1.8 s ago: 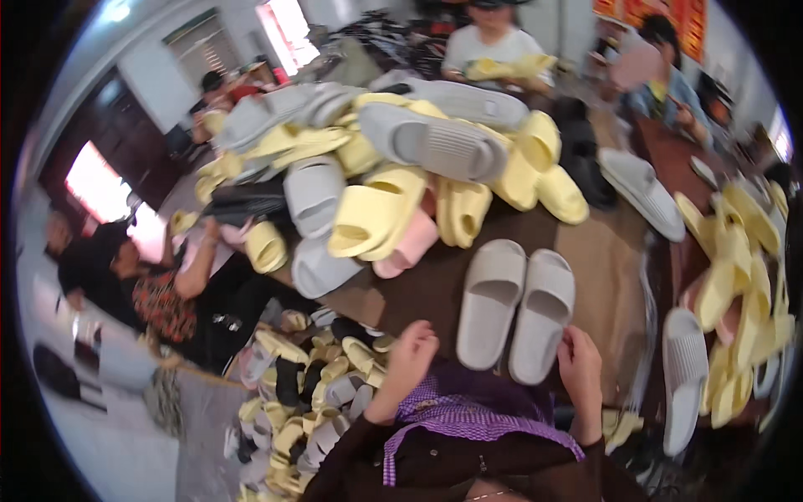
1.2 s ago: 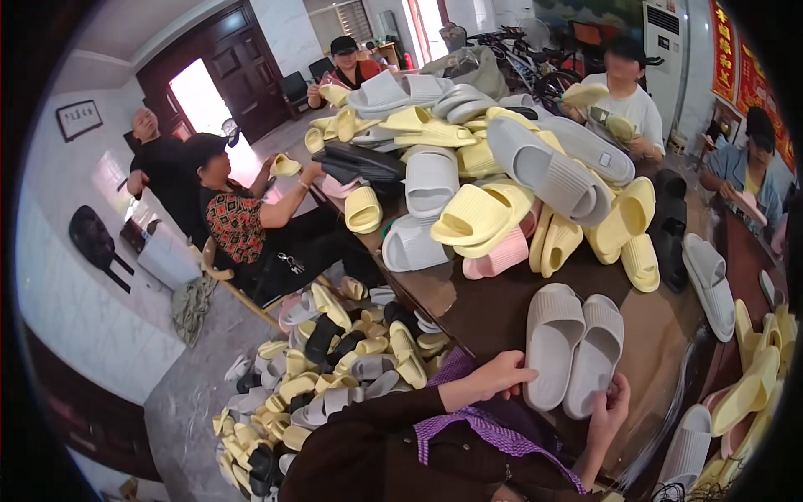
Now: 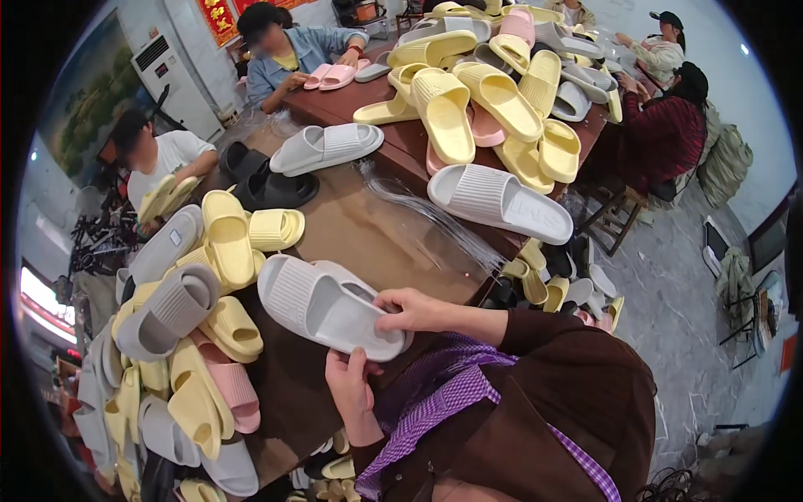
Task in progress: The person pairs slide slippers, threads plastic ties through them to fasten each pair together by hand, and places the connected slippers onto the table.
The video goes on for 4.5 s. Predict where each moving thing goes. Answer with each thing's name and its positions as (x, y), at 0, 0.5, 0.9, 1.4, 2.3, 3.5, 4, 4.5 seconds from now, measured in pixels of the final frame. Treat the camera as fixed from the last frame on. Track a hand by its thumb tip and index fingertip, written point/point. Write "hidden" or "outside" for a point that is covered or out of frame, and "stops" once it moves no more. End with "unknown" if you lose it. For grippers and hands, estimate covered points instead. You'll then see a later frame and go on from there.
gray slide slipper: (329, 309) (444, 21) hidden hidden hidden hidden hidden hidden
gray slide slipper: (356, 289) (451, 29) hidden hidden hidden hidden hidden hidden
gray slide slipper: (331, 147) (331, 147) (331, 147) (331, 147) (321, 152) (279, 314) (309, 349) (309, 368)
gray slide slipper: (316, 144) (316, 144) (316, 144) (316, 144) (309, 147) (271, 272) (300, 314) (307, 333)
left hand: (355, 347)/(353, 340) (346, 364)/(348, 357) (347, 366)/(347, 358) (352, 367)/(353, 360) (351, 364)/(350, 356) (324, 374)/(289, 371) (312, 402)/(317, 395) (305, 424)/(308, 416)
right hand: (379, 317)/(374, 309) (453, 57)/(449, 36) (510, 148)/(502, 139) (512, 182)/(495, 172) (316, 147)/(318, 135) (296, 266)/(296, 275) (330, 279)/(324, 284) (330, 287)/(332, 294)

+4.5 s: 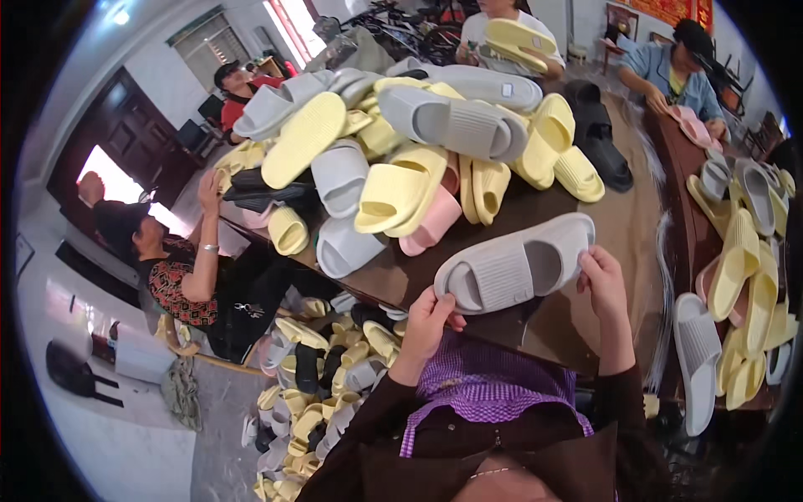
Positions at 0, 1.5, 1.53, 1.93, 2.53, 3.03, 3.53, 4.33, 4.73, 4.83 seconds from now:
gray slide slipper: (496, 271) (503, 291) (503, 291) (509, 291) (516, 289) stops
gray slide slipper: (540, 255) (572, 287) stops
thin clear plastic tie: hidden hidden hidden hidden hidden hidden hidden (662, 222) (554, 248) (552, 283)
left hand: (446, 293)/(454, 292) (499, 203)/(498, 189) (500, 208)/(499, 194) (507, 247)/(507, 230) (570, 267)/(579, 251) (604, 259)/(613, 251) (591, 226)/(595, 232) (512, 260)/(524, 275) (554, 293)/(546, 314) (553, 303)/(544, 323)
right hand: (583, 252)/(577, 257) (580, 221)/(581, 215) (588, 223)/(589, 215) (658, 255)/(659, 253) (613, 262)/(617, 255) (609, 270)/(612, 263) (633, 253)/(634, 252) (654, 228)/(657, 219) (572, 295)/(563, 282) (573, 303)/(568, 295)

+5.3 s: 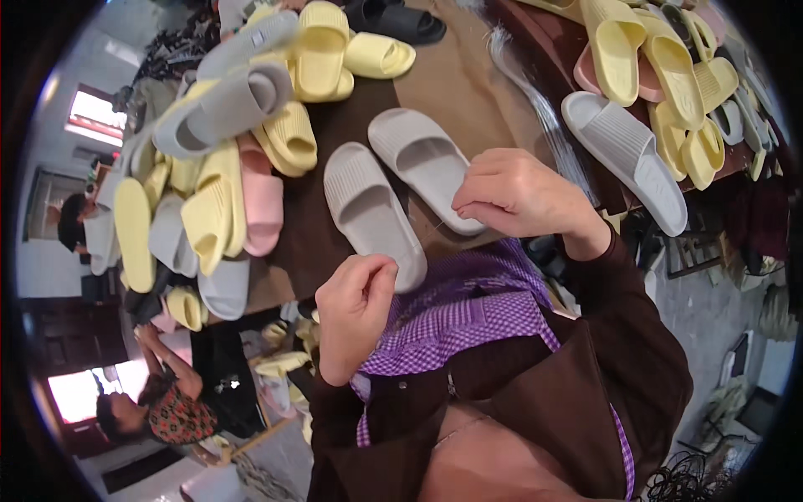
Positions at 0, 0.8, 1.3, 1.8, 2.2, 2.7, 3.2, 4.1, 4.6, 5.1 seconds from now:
thin clear plastic tie: (429, 245) (424, 244) (429, 247) (409, 199) (402, 169) (365, 145) (341, 148) (358, 145) (352, 133) (349, 122)
left hand: (390, 268)/(388, 265) (412, 277)/(406, 282) (399, 253)/(391, 263) (390, 205)/(382, 217) (383, 204)/(378, 210) (385, 208)/(378, 203) (386, 208)/(378, 203) (385, 205)/(375, 203) (384, 203)/(374, 202) (376, 203)/(365, 189)
right hand: (471, 212)/(469, 207) (444, 201)/(451, 198) (456, 205)/(464, 203) (429, 158)/(428, 159) (415, 100)/(425, 100) (359, 122)/(351, 119) (349, 141)/(347, 142) (366, 141)/(360, 139) (361, 134)/(355, 130) (353, 122)/(350, 118)

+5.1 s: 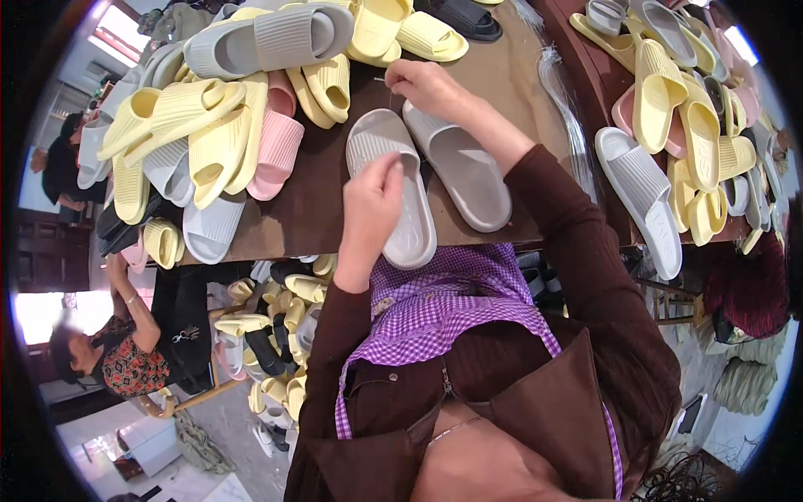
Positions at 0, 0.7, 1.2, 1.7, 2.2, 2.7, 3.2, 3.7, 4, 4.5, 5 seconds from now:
gray slide slipper: (395, 188) (395, 188) (395, 188) (395, 188) (395, 188) (395, 188) (435, 170) (683, 15) (644, 8) hidden hidden
gray slide slipper: (459, 166) (459, 166) (459, 166) (459, 166) (459, 166) (459, 166) (497, 136) hidden (683, 16) hidden hidden
gray slide slipper: (252, 43) (252, 43) (252, 43) (252, 43) (252, 43) (252, 43) (252, 43) (252, 43) (252, 43) (249, 44) (382, 122)
gray slide slipper: (287, 36) (287, 36) (287, 36) (287, 36) (287, 36) (287, 36) (287, 36) (287, 36) (287, 36) (288, 29) (471, 104)
thin clear plastic tie: (393, 85) (400, 85) (395, 101) (395, 104) (402, 109) (398, 110) (426, 83) hidden hidden hidden hidden
left hand: (398, 173)/(390, 156) (385, 101)/(385, 101) (383, 100)/(384, 99) (386, 103)/(387, 101) (396, 107)/(397, 106) (338, 172)/(327, 163) (380, 183)/(377, 168) (378, 183)/(377, 173) (373, 187)/(375, 177) (364, 183)/(368, 172) (322, 166)/(333, 160)
right hand: (394, 88)/(391, 83) (409, 88)/(402, 84) (408, 106)/(409, 104) (408, 108)/(408, 107) (410, 108)/(410, 108) (487, 149)/(488, 139) (450, 143)/(465, 142) unknown

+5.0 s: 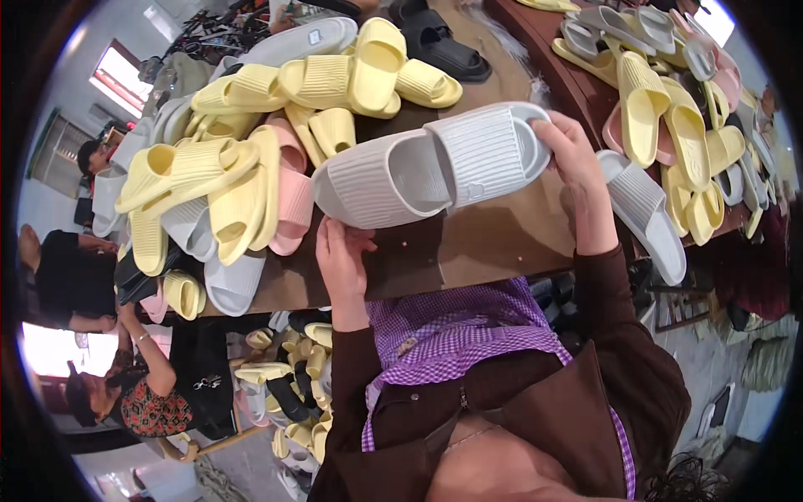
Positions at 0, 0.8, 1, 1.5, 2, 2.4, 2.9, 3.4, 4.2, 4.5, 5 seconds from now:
gray slide slipper: (395, 179) (359, 280) (391, 248) (409, 249) stops
gray slide slipper: (474, 156) (514, 209) (475, 210) (470, 228) stops
thin clear plastic tie: hidden hidden hidden hidden (545, 101) (461, 167) (429, 234) (461, 308) (461, 274) (441, 258) (442, 244)
left hand: (342, 223)/(350, 215) (270, 253)/(274, 243) (315, 194)/(317, 186) (367, 209)/(361, 195) (410, 199)/(403, 180) (458, 177)/(457, 167) (381, 243)/(387, 240) (379, 303)/(390, 303) (436, 278)/(442, 278) (438, 266)/(443, 267) (420, 261)/(429, 262)
right hand: (535, 123)/(521, 126) (545, 118)/(537, 116) (449, 117)/(451, 112) (542, 113)/(548, 110) (551, 93)/(548, 90) (476, 160)/(474, 151) (495, 204)/(489, 196) (497, 263)/(488, 255) (481, 225)/(464, 217) (492, 193)/(475, 185) (456, 149)/(467, 141)

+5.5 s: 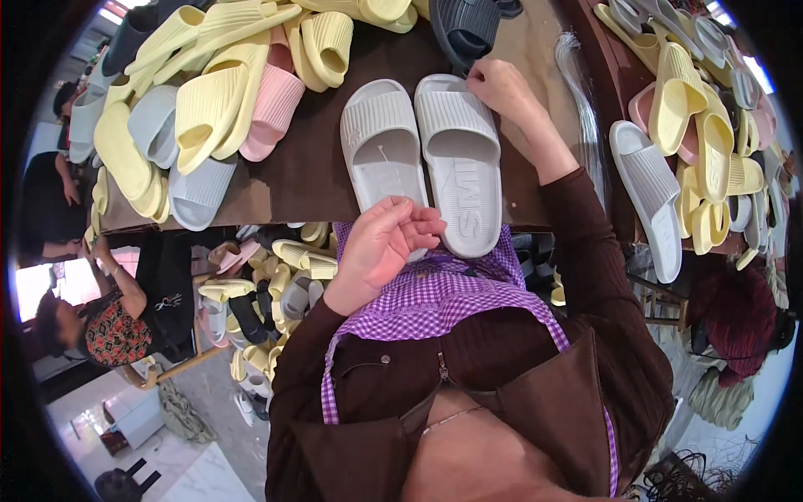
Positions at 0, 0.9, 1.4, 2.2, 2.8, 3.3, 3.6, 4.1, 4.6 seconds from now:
thin clear plastic tie: (423, 169) (414, 141) (405, 72) (405, 71) (401, 81) stops
left hand: (402, 199)/(412, 205) (388, 128)/(392, 131) (382, 82)/(383, 79) (383, 71)/(389, 70) (385, 79)/(394, 83) stops
right hand: (470, 81)/(476, 75) (393, 81)/(387, 76) (405, 62)/(400, 57) (421, 80)/(419, 76) (420, 83)/(418, 80) stops

